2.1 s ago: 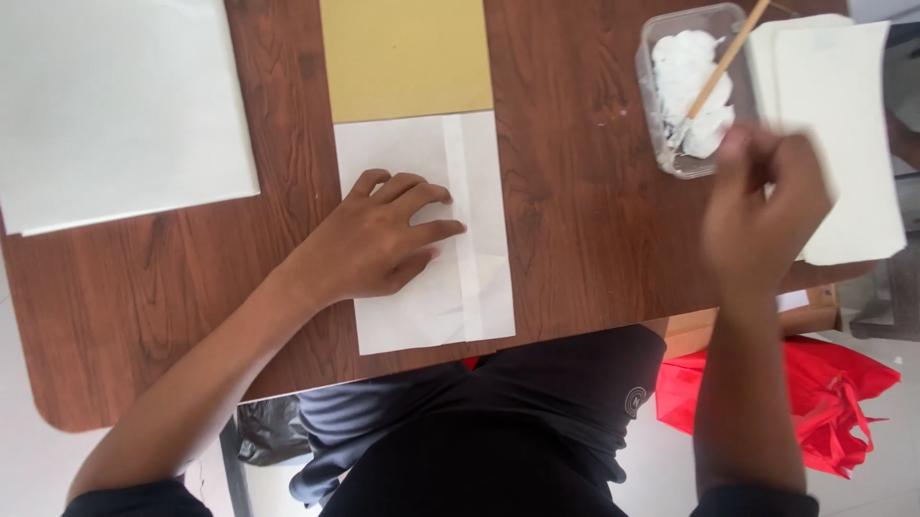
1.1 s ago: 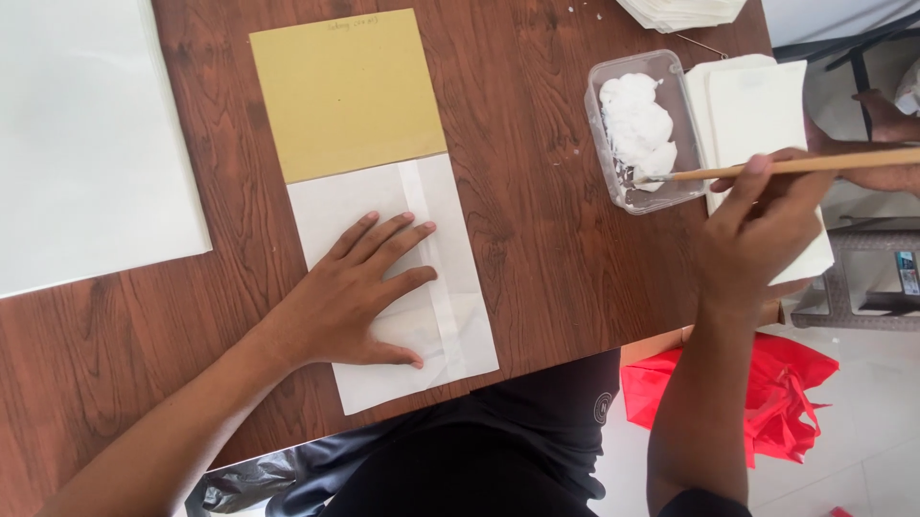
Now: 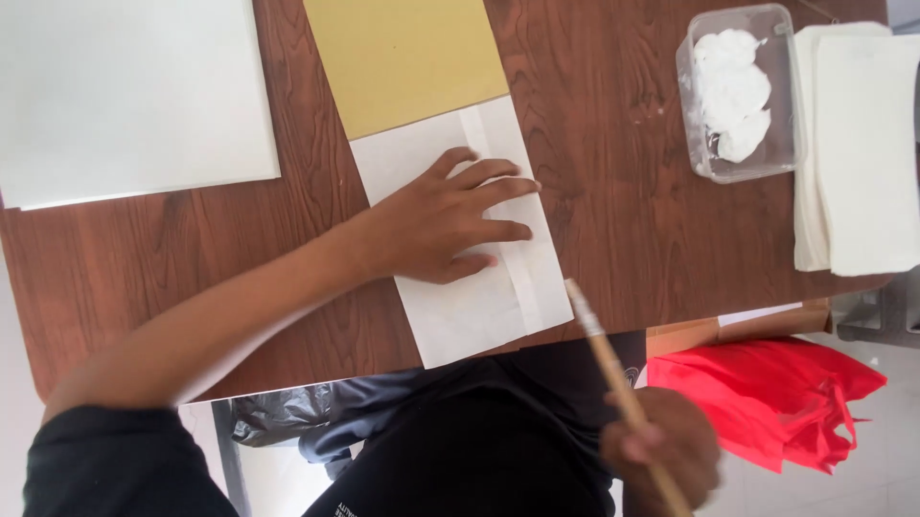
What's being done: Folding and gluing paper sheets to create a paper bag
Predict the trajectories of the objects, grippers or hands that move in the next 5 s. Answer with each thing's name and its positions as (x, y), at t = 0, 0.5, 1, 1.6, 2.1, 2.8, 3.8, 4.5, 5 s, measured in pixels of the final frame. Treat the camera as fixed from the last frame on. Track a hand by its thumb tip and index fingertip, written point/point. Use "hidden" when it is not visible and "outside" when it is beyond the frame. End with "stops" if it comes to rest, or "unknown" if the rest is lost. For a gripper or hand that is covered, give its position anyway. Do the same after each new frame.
yellow cardboard template: (407, 55) (404, 80) (404, 80) (404, 80) (404, 80) (404, 80) (430, 64) (429, 41) (429, 41)
wooden glue brush: (632, 409) (532, 420) (514, 419) (510, 420) (505, 423) (527, 444) (698, 460) (687, 345) (686, 359)
left hand: (490, 256)/(520, 235) (523, 254)/(512, 237) (517, 219)/(504, 240) (515, 218)/(509, 237) (516, 219)/(508, 238) (511, 311)/(519, 247) (476, 305)/(513, 257) (494, 322)/(489, 272) (517, 337)/(481, 262)
right hand: (640, 440)/(618, 404) (514, 416)/(531, 410) (507, 378)/(515, 378) (500, 382)/(509, 384) (496, 387)/(504, 387) (516, 428)/(525, 421) (671, 446)/(704, 491) (627, 340)/(617, 319) (660, 355)/(653, 343)

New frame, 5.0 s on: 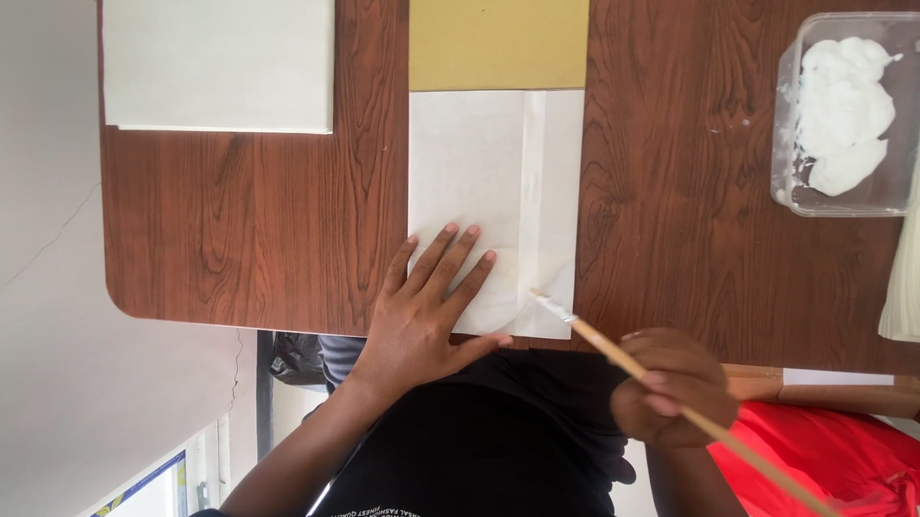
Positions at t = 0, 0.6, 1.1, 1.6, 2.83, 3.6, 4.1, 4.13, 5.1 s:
white paper bag: (493, 213) (496, 215) (502, 220) (492, 224) (477, 221) (475, 217) (482, 222) (482, 221) (492, 206)
wooden glue brush: (676, 404) outside outside (900, 93) stops
left hand: (516, 337)/(494, 252) (503, 362)/(518, 309) (470, 360)/(478, 312) (413, 339)/(427, 295) (422, 290)/(467, 249) (463, 235)/(481, 221) (482, 248)/(492, 238) (485, 245)/(494, 238) (476, 180)/(477, 179)
right hand: (661, 394)/(658, 380) outside outside unknown

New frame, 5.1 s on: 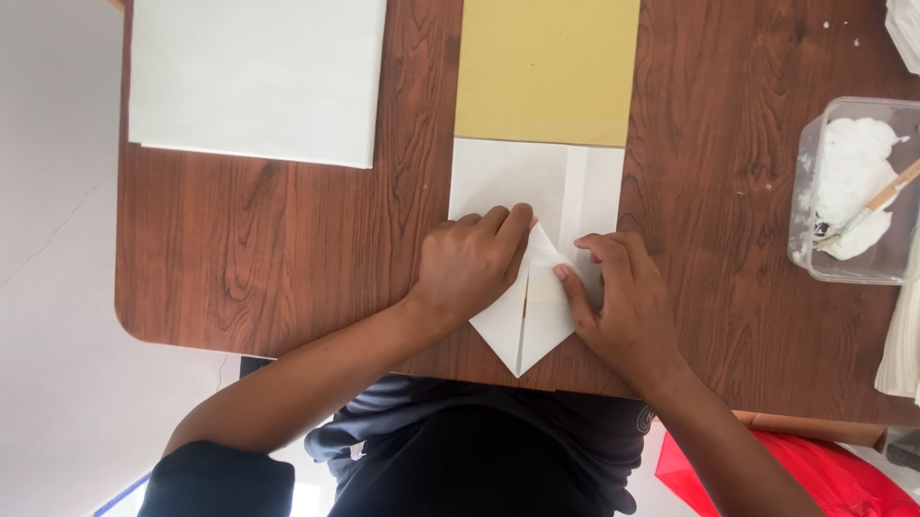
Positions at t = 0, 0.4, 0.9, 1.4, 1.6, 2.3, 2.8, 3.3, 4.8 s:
wooden glue brush: (888, 192) (888, 192) (888, 192) (888, 192) (888, 192) (888, 192) (888, 192) (888, 192) outside
left hand: (521, 222)/(522, 221) (517, 303)/(529, 251) (532, 327)/(525, 243) (529, 326)/(532, 245) (531, 329)/(543, 251) (529, 334)/(547, 245) (532, 339)/(546, 241) (528, 342)/(542, 242) (515, 273)/(548, 215)
right hand: (563, 267)/(576, 246) (571, 263)/(557, 254) (541, 309)/(542, 250) (543, 315)/(531, 237) (539, 318)/(541, 223) (565, 314)/(555, 258) (565, 308)/(562, 249) (578, 296)/(587, 240) outside

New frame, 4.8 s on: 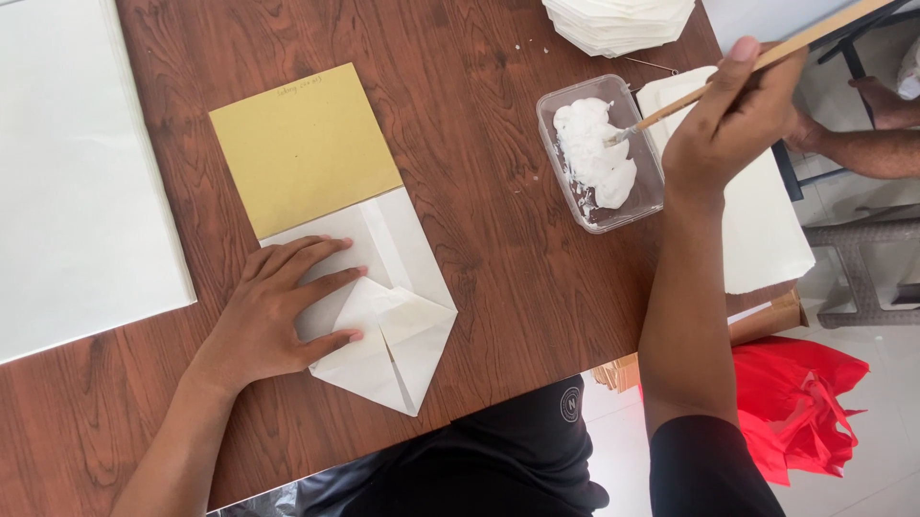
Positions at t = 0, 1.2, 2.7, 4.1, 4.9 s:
wooden glue brush: (740, 72) hidden (469, 379) (417, 400) (496, 387)
left hand: (357, 334)/(363, 274) (345, 321)/(348, 278) (350, 308)/(346, 285) (365, 332)/(353, 284) (363, 334)/(351, 286)

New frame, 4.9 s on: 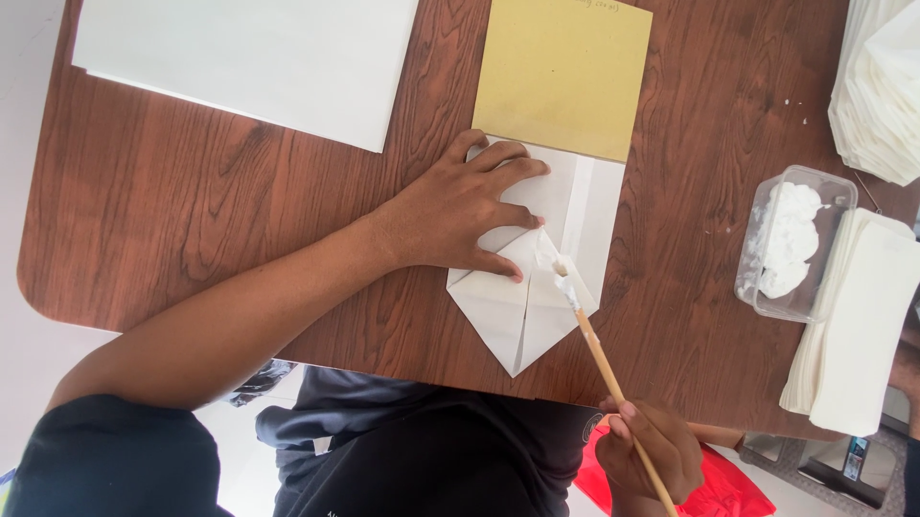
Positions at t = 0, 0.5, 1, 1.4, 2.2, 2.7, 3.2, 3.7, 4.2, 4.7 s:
wooden glue brush: (618, 398) (617, 386) (609, 378) (622, 379) (634, 403) (631, 390) (638, 380) (637, 387) (635, 389) (660, 401)
left hand: (520, 280)/(532, 228) (521, 281)/(533, 228) (522, 279)/(533, 229) (522, 289)/(536, 226) (523, 289)/(536, 227) (522, 297)/(540, 227) stops
right hand: (621, 419)/(626, 412) (612, 386)/(618, 385) (602, 372)/(610, 374) (616, 369)/(617, 370) (639, 395)/(631, 394) (624, 371)/(618, 376) (634, 361)/(621, 364) (630, 365)/(615, 370) (631, 369)/(626, 375) (672, 389)/(647, 395)

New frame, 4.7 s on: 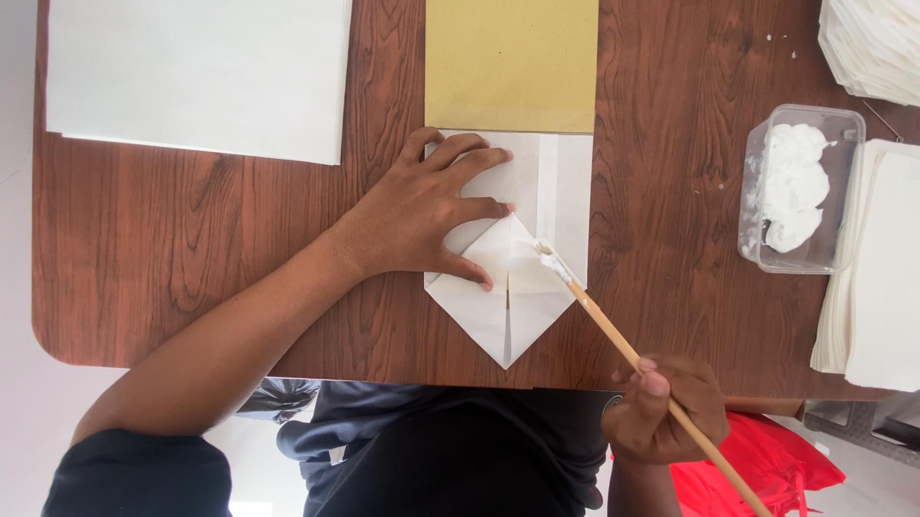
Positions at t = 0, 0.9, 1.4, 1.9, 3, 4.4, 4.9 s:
wooden glue brush: (648, 376) (611, 209) (567, 237) (563, 263) (562, 277) (568, 272) (544, 263)
left hand: (494, 287)/(505, 212) (495, 247)/(504, 217) (491, 256)/(499, 237) (485, 258)/(489, 255) (498, 278)/(497, 270) (506, 294)/(492, 260) (497, 274)/(479, 251)
right hand: (658, 363)/(637, 371) (569, 242)/(583, 223) (535, 247)/(551, 253) (544, 258)/(548, 274) (550, 268)/(542, 280) (563, 267)/(549, 270) (542, 282)/(530, 281)

